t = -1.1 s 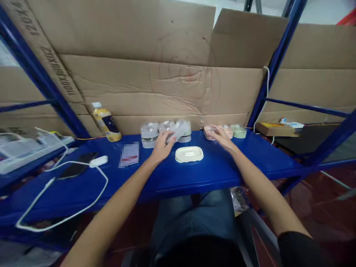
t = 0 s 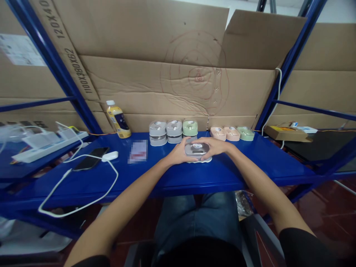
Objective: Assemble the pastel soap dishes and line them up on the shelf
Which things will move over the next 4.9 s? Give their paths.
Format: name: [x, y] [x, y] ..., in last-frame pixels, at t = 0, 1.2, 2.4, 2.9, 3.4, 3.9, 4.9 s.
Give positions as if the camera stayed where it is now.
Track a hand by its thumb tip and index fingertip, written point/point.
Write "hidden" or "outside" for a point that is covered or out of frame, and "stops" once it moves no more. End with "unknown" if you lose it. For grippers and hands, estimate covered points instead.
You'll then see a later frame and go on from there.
grey soap dish: [196, 150] [197, 151] [239, 126] [234, 127] stops
green soap dish: [190, 128] [190, 128] [190, 128] [190, 128] [188, 127] [195, 150] [185, 130]
clear soap dish lid: [197, 148] [197, 149] [239, 124] [237, 124] [233, 124] stops
left hand: [197, 161]/[192, 137] [195, 162]/[191, 139] [194, 154]/[191, 141] [194, 154]/[191, 143] [194, 155]/[192, 145] [191, 159]/[190, 140] [182, 136]/[182, 134]
right hand: [201, 160]/[190, 144] [202, 163]/[192, 143] [239, 125]/[248, 122] [215, 124]/[221, 115] [186, 131]/[195, 124] [204, 160]/[194, 141] [216, 127]/[214, 126]

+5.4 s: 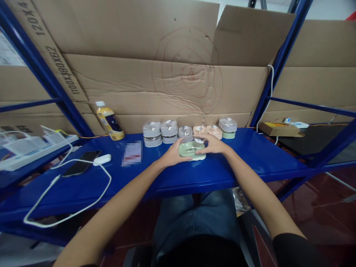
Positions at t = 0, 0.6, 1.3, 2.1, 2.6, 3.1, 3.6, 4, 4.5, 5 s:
green soap dish: [191, 149] [191, 151] [209, 120] [214, 125] stops
grey soap dish: [185, 132] [185, 132] [185, 132] [185, 132] [188, 146] [191, 152] [176, 127] [190, 148] stops
left hand: [193, 160]/[188, 138] [194, 163]/[188, 137] [184, 144]/[177, 130] [183, 145]/[180, 134] [183, 144]/[179, 131] [191, 163]/[191, 140] [175, 133]/[174, 130] [191, 156]/[187, 137] [194, 162]/[186, 135] [191, 162]/[185, 137]
right hand: [197, 154]/[191, 137] [191, 161]/[186, 142] [207, 127]/[215, 115] [189, 135]/[191, 125] [182, 148]/[190, 137] [202, 137]/[200, 128] [208, 128]/[207, 124] [203, 143]/[200, 128] [192, 158]/[185, 142] [188, 160]/[182, 143]

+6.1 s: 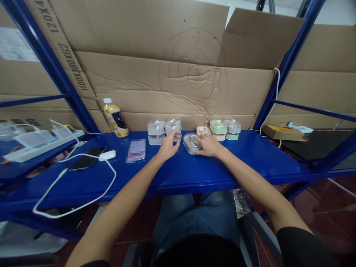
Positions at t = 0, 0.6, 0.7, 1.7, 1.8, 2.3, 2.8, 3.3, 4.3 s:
grey soap dish: [192, 143] [189, 133] stops
grey soap dish: [173, 125] [170, 127] [170, 127] [194, 150] [193, 149] [193, 139] [196, 149] stops
left hand: [179, 142]/[180, 134] [160, 136]/[162, 130] [160, 136]/[162, 129] [193, 161]/[192, 141] [194, 161]/[193, 140] [188, 144]/[189, 142] [194, 154]/[194, 149] [196, 162]/[191, 140] [189, 159]/[190, 139]
right hand: [194, 154]/[192, 136] [166, 132]/[176, 122] [163, 132]/[175, 123] [197, 162]/[190, 143] [194, 160]/[189, 142] [209, 133]/[213, 125] [204, 143]/[202, 129] [198, 158]/[192, 141] [201, 163]/[193, 142]

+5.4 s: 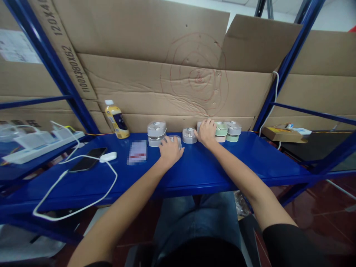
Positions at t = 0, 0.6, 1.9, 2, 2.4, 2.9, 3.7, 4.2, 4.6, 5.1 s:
grey soap dish: [174, 142] [192, 150] [199, 150] [200, 151] [198, 152] [179, 145] [178, 135] stops
grey soap dish: [157, 128] [157, 128] [157, 128] [157, 128] [157, 128] [157, 128] [159, 126] [197, 151] [197, 153] [187, 137]
left hand: [184, 148]/[177, 139] [192, 163]/[193, 142] [197, 161]/[195, 141] [198, 163]/[196, 141] [197, 165]/[196, 143] [175, 154]/[172, 147] [164, 129]/[151, 123] [194, 165]/[195, 141] [193, 163]/[196, 152] [183, 145]/[183, 139]
right hand: [191, 127]/[201, 122] [192, 163]/[188, 141] [203, 157]/[198, 140] [200, 160]/[194, 142] [197, 162]/[191, 144] [195, 148]/[195, 139] [197, 145]/[197, 141] [196, 164]/[192, 140] [207, 138]/[208, 129] [213, 130]/[214, 125]

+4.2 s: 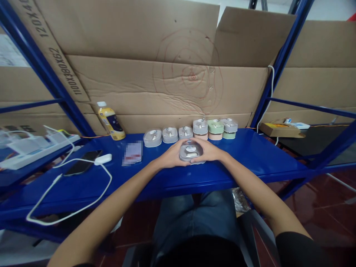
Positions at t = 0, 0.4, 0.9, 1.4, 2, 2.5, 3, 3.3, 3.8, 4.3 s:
grey soap dish: [191, 151] [192, 153] [180, 137] [192, 151] [192, 152] [181, 124] [185, 127] stops
grey soap dish: [152, 138] [152, 138] [152, 138] [152, 138] [152, 138] [152, 138] [152, 138] [154, 136] [181, 134] [194, 152]
left hand: [190, 164]/[191, 140] [189, 162]/[192, 151] [178, 144]/[179, 139] [192, 163]/[185, 138] [192, 166]/[192, 144] [186, 128]/[174, 122] [177, 125]/[171, 123] [164, 142]/[151, 133] [180, 147]/[179, 128] [192, 166]/[192, 140]
right hand: [191, 164]/[187, 139] [202, 137]/[204, 128] [208, 128]/[210, 123] [196, 157]/[190, 140] [195, 163]/[187, 144] [221, 119]/[215, 125] [220, 121]/[214, 127] [219, 122]/[213, 128] [200, 142]/[201, 131] [197, 154]/[194, 137]

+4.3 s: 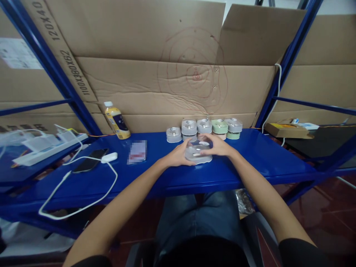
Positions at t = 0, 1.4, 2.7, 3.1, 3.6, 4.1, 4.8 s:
grey soap dish: [234, 125] [234, 125] hidden [226, 125] [219, 124] [226, 114] [195, 149]
green soap dish: [220, 126] [220, 126] [220, 126] [212, 126] [204, 127] stops
grey soap dish: [189, 136] [189, 136] [189, 136] [182, 139] [173, 139] stops
grey soap dish: [204, 125] [204, 125] [204, 125] [197, 127] [189, 126] stops
grey soap dish: [174, 134] [174, 134] [178, 139] [168, 140] [157, 140] stops
grey soap dish: [189, 126] [189, 126] [189, 126] [182, 128] [173, 127] stops
grey soap dish: [198, 151] [197, 149] [174, 127] [166, 128] [158, 129] stops
pink soap dish: [204, 137] [204, 137] [204, 137] [198, 138] [190, 138] stops
pink soap dish: [221, 136] [221, 136] [221, 136] [212, 137] [204, 137] stops
green soap dish: [234, 136] [234, 136] hidden [225, 137] [218, 134] stops
clear soap dish lid: [234, 122] [234, 122] hidden [226, 122] [219, 122] [227, 112] [195, 147]
left hand: [196, 165]/[196, 139] [196, 161]/[192, 138] [175, 126]/[167, 125] [162, 126]/[161, 125] [157, 128]/[148, 124] [194, 145]/[190, 134] [196, 162]/[194, 139]

